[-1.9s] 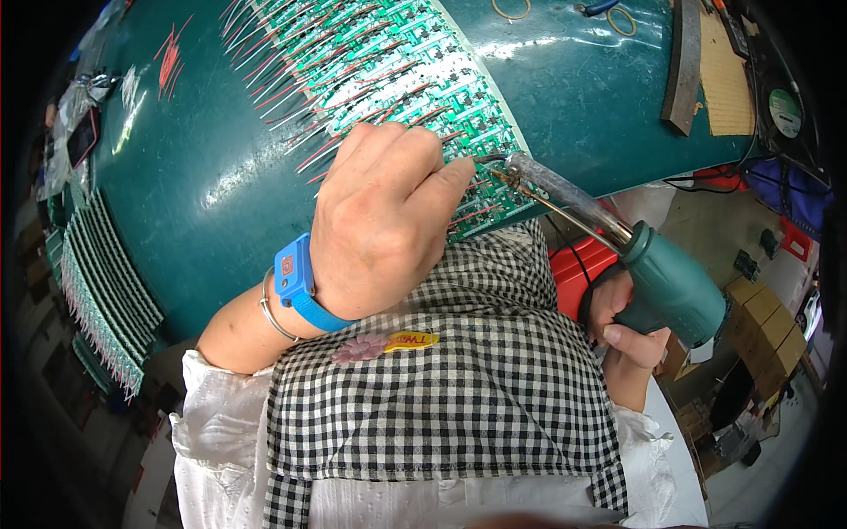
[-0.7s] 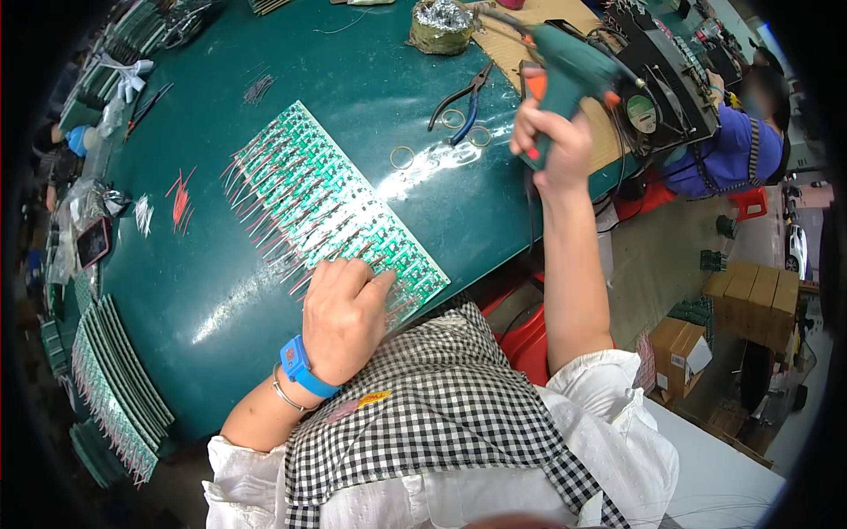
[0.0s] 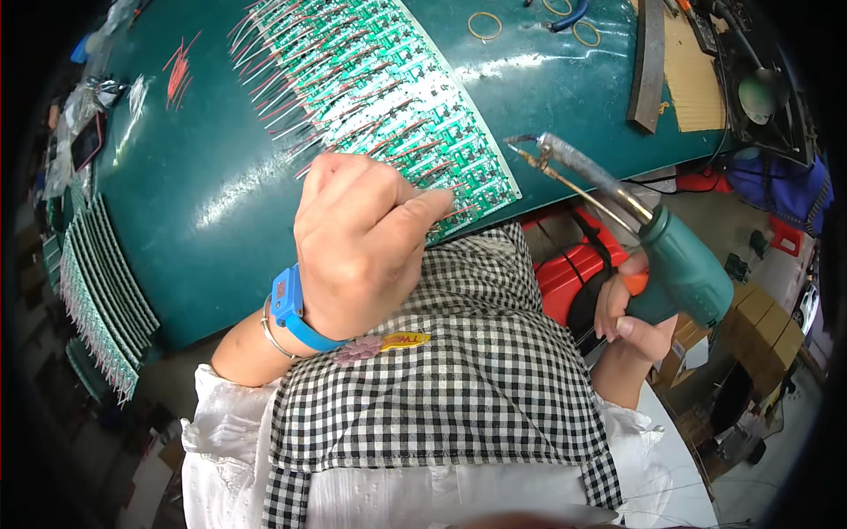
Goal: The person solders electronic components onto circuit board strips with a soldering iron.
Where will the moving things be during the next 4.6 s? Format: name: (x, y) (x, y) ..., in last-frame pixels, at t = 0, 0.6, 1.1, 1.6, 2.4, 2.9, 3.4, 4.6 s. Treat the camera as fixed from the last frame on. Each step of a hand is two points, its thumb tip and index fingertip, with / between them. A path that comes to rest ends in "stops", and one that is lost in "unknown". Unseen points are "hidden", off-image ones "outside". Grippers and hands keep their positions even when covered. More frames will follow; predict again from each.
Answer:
green soldering gun: (679, 261) (647, 281) (646, 281) (658, 277) (668, 271) (668, 271) (646, 278) (655, 277)
left hand: (415, 208)/(441, 198) (428, 201)/(449, 191) (430, 203)/(459, 193) stops
right hand: (628, 317)/(633, 246) (599, 336)/(602, 285) (600, 333)/(607, 297) (608, 331)/(612, 288) (619, 332)/(620, 269) (616, 326)/(616, 276) (599, 334)/(604, 272) (606, 328)/(615, 294)

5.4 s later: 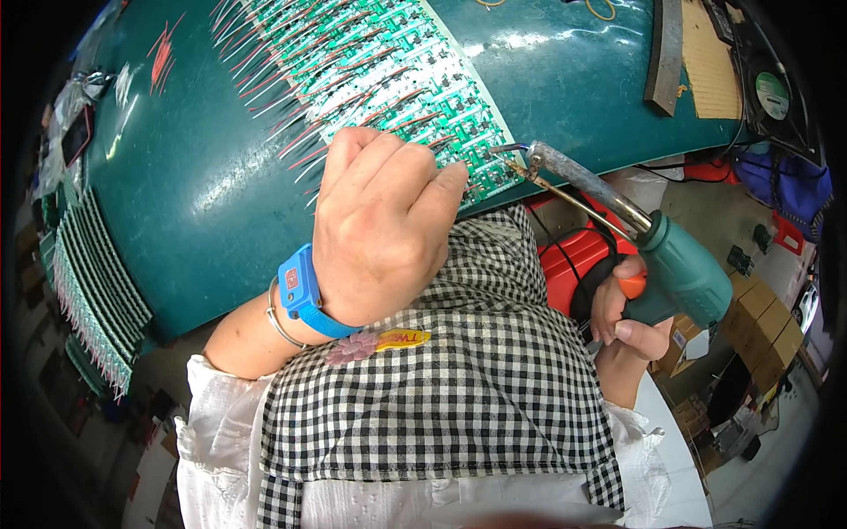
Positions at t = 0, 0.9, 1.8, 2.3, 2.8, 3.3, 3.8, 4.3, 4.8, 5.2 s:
green soldering gun: (679, 264) (688, 259) (690, 254) (675, 294) (665, 292) (670, 290) (655, 287) (672, 283) (716, 237) (790, 147)
left hand: (430, 182)/(463, 169) (433, 180)/(465, 168) (415, 156)/(411, 154) (452, 195)/(456, 194) (448, 189)/(450, 198) (453, 189)/(458, 196) (449, 189)/(455, 198) (452, 188)/(458, 196) (455, 186)/(458, 196) (454, 193)/(456, 201)
right hand: (626, 327)/(624, 249) (630, 322)/(631, 244) (635, 319)/(634, 241) (618, 350)/(623, 284) (613, 342)/(620, 293) (617, 338)/(624, 298) (609, 334)/(615, 290) (619, 344)/(617, 274) (664, 306)/(662, 216) (754, 194)/(742, 98)

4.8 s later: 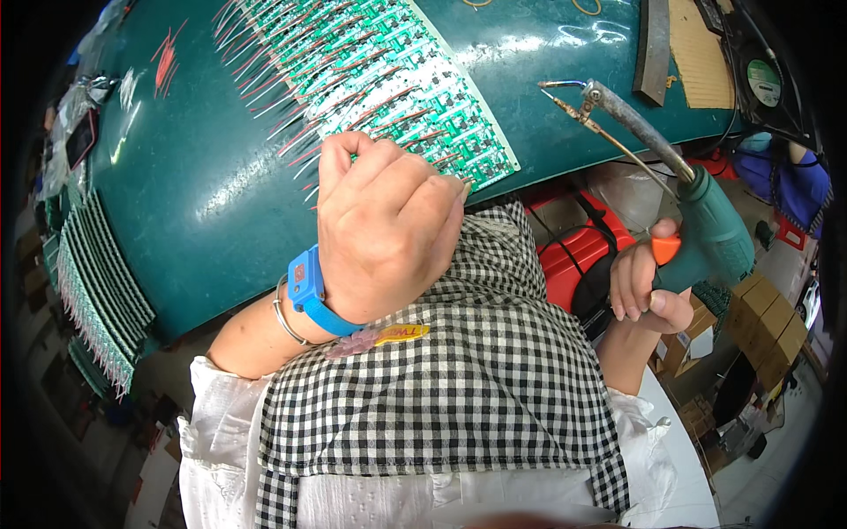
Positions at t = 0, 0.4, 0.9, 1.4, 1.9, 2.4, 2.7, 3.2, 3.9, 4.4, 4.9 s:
green soldering gun: (713, 227) (783, 132) hidden hidden hidden hidden hidden hidden hidden hidden outside
bunch of short white wires: (127, 87) (127, 87) (127, 87) (143, 79) (136, 82) (120, 92) (108, 97) (119, 108) (137, 157) (266, 41) (414, 18)
left hand: (450, 184)/(452, 192) (449, 191)/(450, 198) (246, 158)/(247, 150) (159, 75)/(133, 78) (142, 85)/(138, 85) (121, 97)/(123, 95) (113, 107)/(114, 102) (123, 108)/(121, 106) (134, 157)/(139, 148) (274, 34)/(307, 40) (430, 43)/(458, 73)
right hand: (663, 299)/(658, 209) (748, 181)/(733, 85) (714, 26)/(705, 29) unknown

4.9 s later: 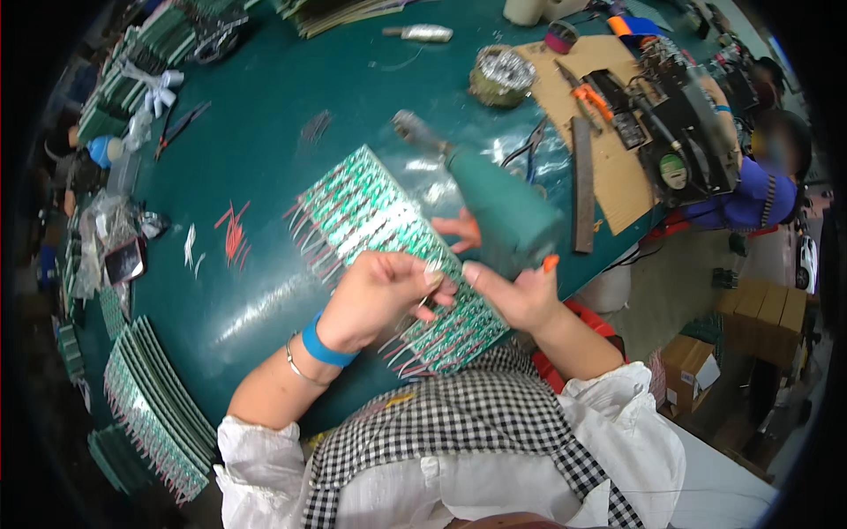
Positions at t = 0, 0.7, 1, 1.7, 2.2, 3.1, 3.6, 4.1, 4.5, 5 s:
green soldering gun: (500, 206) (524, 168) (507, 193) (488, 196) (507, 183) (476, 169) (473, 172) (472, 174) (480, 156) (473, 165)
bunch of short white wires: (433, 270) (414, 256) (417, 254) (406, 262) (362, 223) hidden hidden hidden hidden hidden
left hand: (437, 271)/(449, 278) (432, 257)/(445, 263) (434, 260)/(445, 266) (437, 264)/(442, 260) (374, 231)/(378, 226) (333, 186)/(339, 172) (331, 188)/(336, 174) stops
right hand: (465, 265)/(462, 213) (468, 249)/(478, 183) (450, 258)/(460, 199) (443, 260)/(436, 229) (467, 241)/(468, 191) (451, 226)/(455, 194) (452, 238)/(449, 191) (446, 236)/(451, 207) (457, 221)/(453, 183) (447, 225)/(450, 189)

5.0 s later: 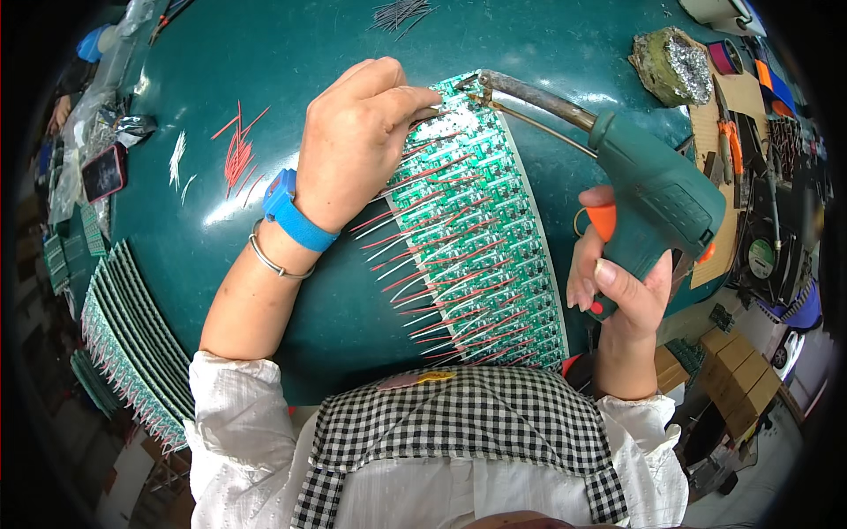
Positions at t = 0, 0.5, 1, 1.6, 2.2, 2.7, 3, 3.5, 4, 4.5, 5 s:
green soldering gun: (654, 186) (767, 244) (726, 214) (661, 187) (662, 178) (648, 186) (643, 189) (667, 185) (691, 197) (695, 213) (655, 225)
left hand: (417, 113)/(431, 99) (419, 111)/(435, 95) (414, 119)/(430, 104) (416, 116)/(431, 99) (413, 114)/(427, 98) (412, 115)/(430, 97) (409, 117)/(431, 97) (409, 114)/(430, 97) (411, 115)/(432, 98) (407, 107)/(427, 97) (420, 131)/(439, 124)
right hand: (606, 256)/(596, 186) (708, 301)/(702, 201) (680, 279)/(667, 192) (613, 259)/(604, 188) (611, 250)/(598, 181) (601, 257)/(597, 210) (589, 262)/(592, 220) (621, 258)/(603, 180) (640, 268)/(624, 186) (645, 285)/(631, 200) (597, 297)/(604, 213)

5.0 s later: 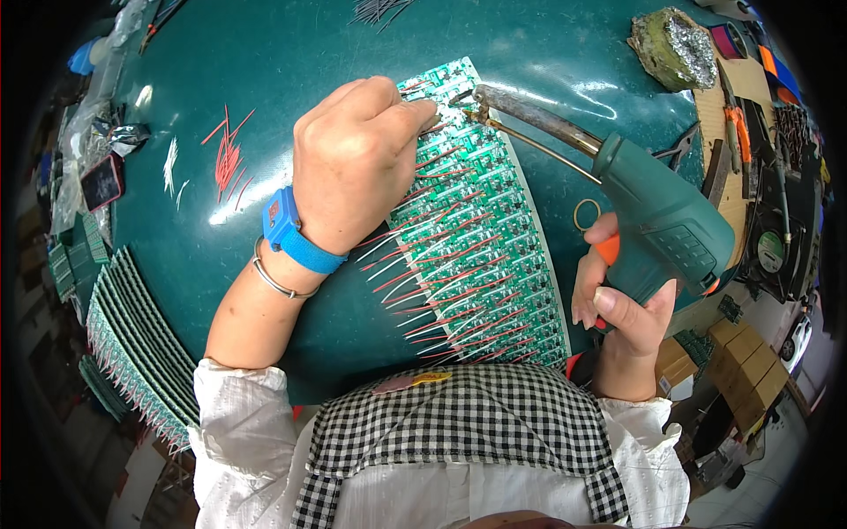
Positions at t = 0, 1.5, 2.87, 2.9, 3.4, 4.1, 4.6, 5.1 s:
green soldering gun: (660, 214) (669, 214) (745, 254) (736, 250) (664, 253) (652, 256) (665, 243) (675, 242)
left hand: (409, 124)/(428, 116) (418, 119)/(429, 112) (392, 141)/(401, 137) (401, 142)/(412, 138) (433, 146)/(447, 135) (433, 147)/(447, 135) (426, 153)/(447, 138) (427, 154)/(446, 139)
right hand: (599, 292)/(606, 203) (608, 288)/(613, 201) (695, 301)/(697, 212) (679, 307)/(682, 217) (606, 314)/(609, 244) (592, 315)/(598, 258) (607, 304)/(607, 244) (621, 308)/(615, 235)

